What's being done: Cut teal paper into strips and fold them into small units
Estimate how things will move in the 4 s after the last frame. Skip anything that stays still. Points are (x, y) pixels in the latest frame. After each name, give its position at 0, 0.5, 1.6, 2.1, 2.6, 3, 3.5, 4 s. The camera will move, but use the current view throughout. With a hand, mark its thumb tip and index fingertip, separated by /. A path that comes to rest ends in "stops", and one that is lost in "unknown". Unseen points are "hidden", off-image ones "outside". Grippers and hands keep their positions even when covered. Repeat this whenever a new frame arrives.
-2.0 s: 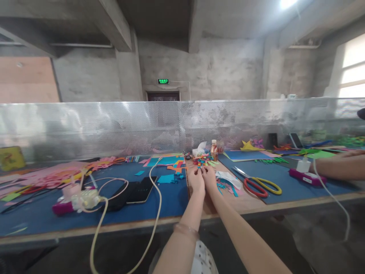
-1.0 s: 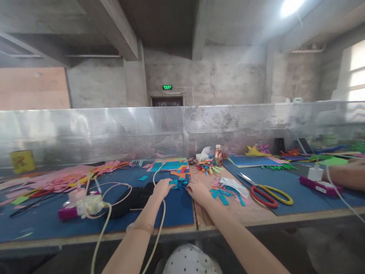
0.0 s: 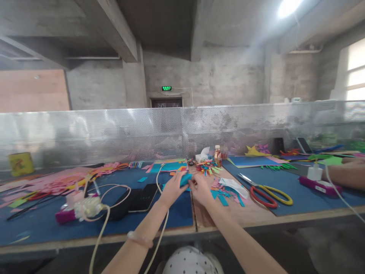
teal paper piece: (185, 180) (186, 181) (191, 179) (190, 180) (206, 175) (225, 161) (234, 175) (237, 179)
left hand: (189, 184)/(188, 173) (182, 177)/(181, 173) (186, 182)/(186, 178) (186, 183)/(186, 178) (198, 174)/(198, 173) (215, 162)/(215, 160) (222, 174)/(222, 170) (225, 176)/(225, 175)
right hand: (190, 181)/(190, 184) (191, 178)/(191, 180) (187, 181)/(192, 176) (187, 181)/(189, 181) (201, 177)/(202, 174) (220, 164)/(221, 160) (227, 176)/(229, 172) (231, 177)/(231, 176)

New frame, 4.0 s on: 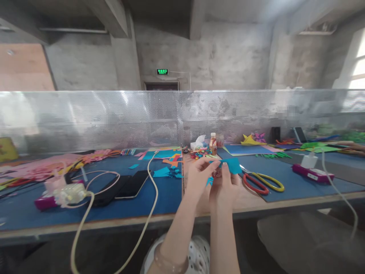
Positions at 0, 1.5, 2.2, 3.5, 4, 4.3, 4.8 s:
teal paper piece: (231, 165) (231, 166) (231, 166) (227, 166) (225, 165) (223, 163) (217, 164)
left hand: (219, 162)/(219, 162) (218, 163)/(219, 161) (216, 163)/(215, 164) (216, 165)/(214, 165) (215, 165)/(215, 165) (214, 164)/(213, 164) (203, 158)/(202, 159)
right hand: (225, 164)/(225, 162) (227, 164)/(225, 163) (228, 164)/(224, 164) (219, 165)/(218, 168) (219, 166)/(216, 169) (224, 165)/(223, 174) (219, 169)/(219, 178)

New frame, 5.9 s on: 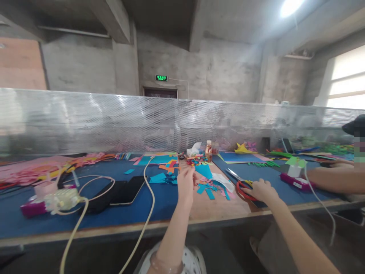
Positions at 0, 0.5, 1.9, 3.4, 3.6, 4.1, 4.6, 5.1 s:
teal paper piece: (204, 171) (203, 171) (198, 150) (199, 155) stops
red and yellow scissors: (244, 187) hidden (212, 194) (209, 192) stops
left hand: (195, 167)/(196, 175) (195, 165)/(197, 169) (197, 154)/(192, 143) (200, 160)/(195, 149) stops

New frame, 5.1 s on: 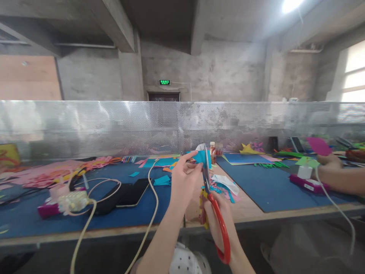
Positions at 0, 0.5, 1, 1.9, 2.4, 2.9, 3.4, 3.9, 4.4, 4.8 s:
teal paper piece: (202, 158) (202, 153) (193, 155) (200, 164) (202, 166) (203, 168) stops
red and yellow scissors: (209, 195) (210, 185) (213, 178) (219, 200) (214, 206) stops
left hand: (202, 164)/(197, 152) (203, 157)/(201, 147) (192, 156)/(188, 144) (198, 161)/(198, 156) (199, 165)/(200, 161) (199, 166)/(200, 162) (200, 166)/(201, 163) stops
right hand: (202, 198)/(201, 200) (205, 185)/(204, 194) (208, 174)/(210, 185) (211, 200)/(211, 207) (207, 207)/(207, 217) (208, 209)/(208, 219) (207, 210)/(208, 223) (208, 210)/(210, 225) (207, 212)/(210, 228) (207, 212)/(210, 228)

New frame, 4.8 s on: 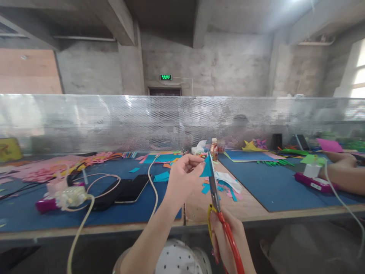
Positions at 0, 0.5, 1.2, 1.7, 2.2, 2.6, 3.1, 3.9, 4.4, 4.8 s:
teal paper piece: (206, 167) (196, 160) (184, 162) (183, 167) (176, 169) (180, 173) (179, 172) (179, 168) stops
red and yellow scissors: (217, 208) (239, 195) (255, 186) (262, 188) stops
left hand: (204, 163)/(204, 162) (196, 157)/(195, 156) (186, 165)/(187, 157) (181, 163)/(185, 168) (179, 167)/(180, 167) (179, 169)/(181, 171) (178, 169)/(181, 170) (175, 164)/(180, 168) (179, 172)/(179, 166) (178, 170)/(177, 168)

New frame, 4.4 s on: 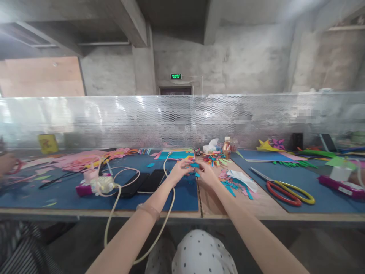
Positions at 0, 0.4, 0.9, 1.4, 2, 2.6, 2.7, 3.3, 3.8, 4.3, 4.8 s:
right hand: (193, 167)/(192, 164) (194, 167)/(193, 166) (195, 165)/(194, 167) (196, 164)/(195, 164) (197, 164)/(195, 165) (196, 164)/(195, 165) (196, 165)/(195, 165) (197, 166)/(196, 166) (196, 167)/(195, 167) (193, 170)/(194, 174) (195, 171)/(195, 175)

